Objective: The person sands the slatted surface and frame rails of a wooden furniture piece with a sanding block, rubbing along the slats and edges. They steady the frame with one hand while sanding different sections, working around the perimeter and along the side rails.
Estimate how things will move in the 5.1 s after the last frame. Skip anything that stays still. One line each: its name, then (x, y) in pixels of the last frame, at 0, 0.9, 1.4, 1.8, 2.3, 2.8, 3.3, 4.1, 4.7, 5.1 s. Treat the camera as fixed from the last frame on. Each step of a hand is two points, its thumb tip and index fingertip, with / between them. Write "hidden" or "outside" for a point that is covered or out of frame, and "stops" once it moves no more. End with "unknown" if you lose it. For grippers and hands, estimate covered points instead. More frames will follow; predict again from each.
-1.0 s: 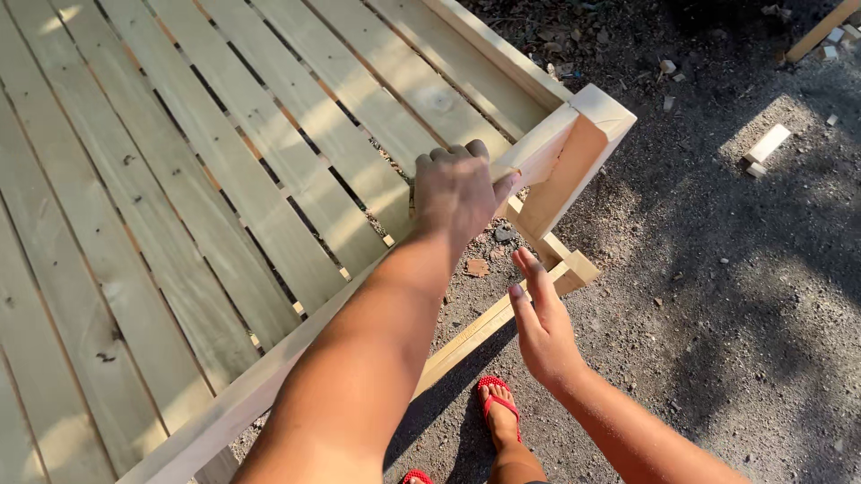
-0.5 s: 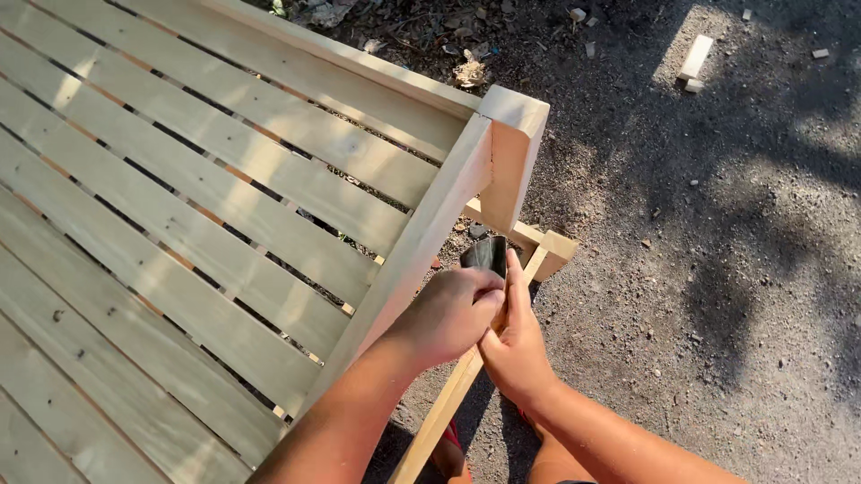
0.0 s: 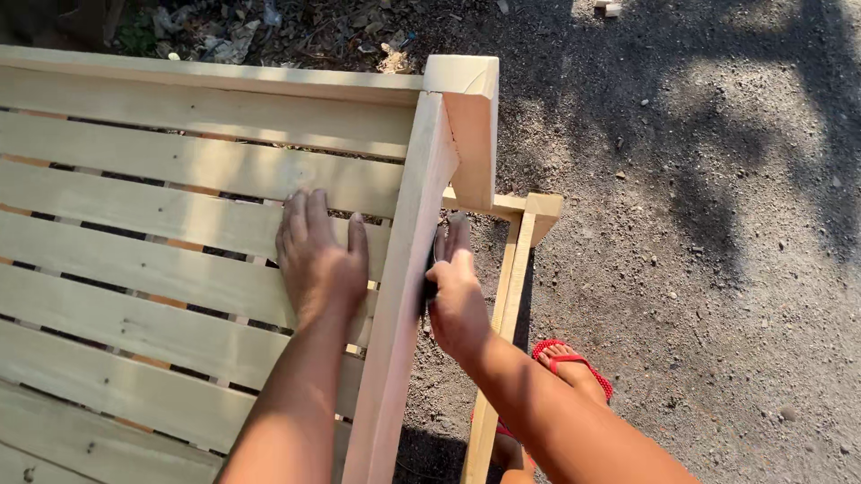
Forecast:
folded sandpaper, black with tan backing: (432, 269) (416, 277) (426, 275) (422, 286) (435, 254) (445, 233) (445, 222) (442, 226) (441, 194) (425, 219)
right hand: (438, 272)/(453, 220) (434, 218)/(437, 195) (440, 234)/(428, 235) (408, 307)/(434, 265) (443, 241)/(410, 251) (451, 222)/(420, 223) (437, 232)/(425, 231) (437, 236)/(422, 232) (429, 241)/(438, 205) (398, 268)/(427, 208)

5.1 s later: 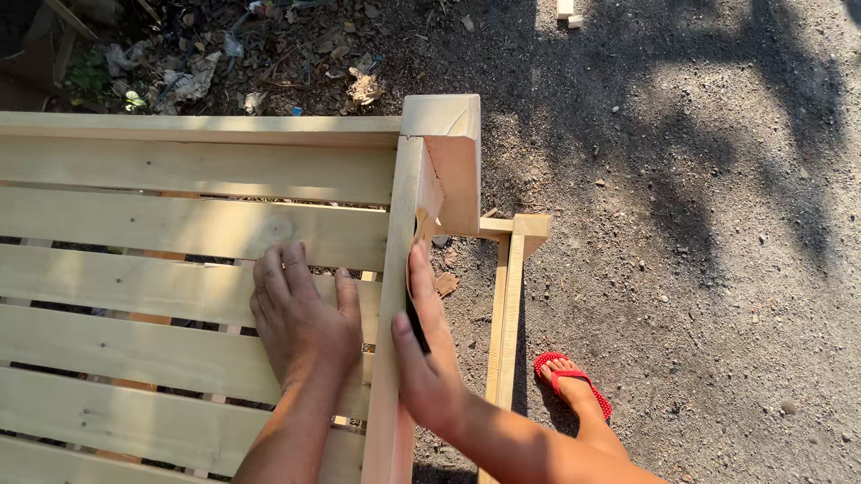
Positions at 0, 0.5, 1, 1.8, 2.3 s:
folded sandpaper, black with tan backing: (417, 262) (425, 208) (411, 227) (379, 286) (363, 422)
right hand: (392, 319)/(417, 249) (368, 285)/(428, 211) (384, 300)/(402, 228) (390, 268)/(418, 205) (372, 362)/(411, 289)

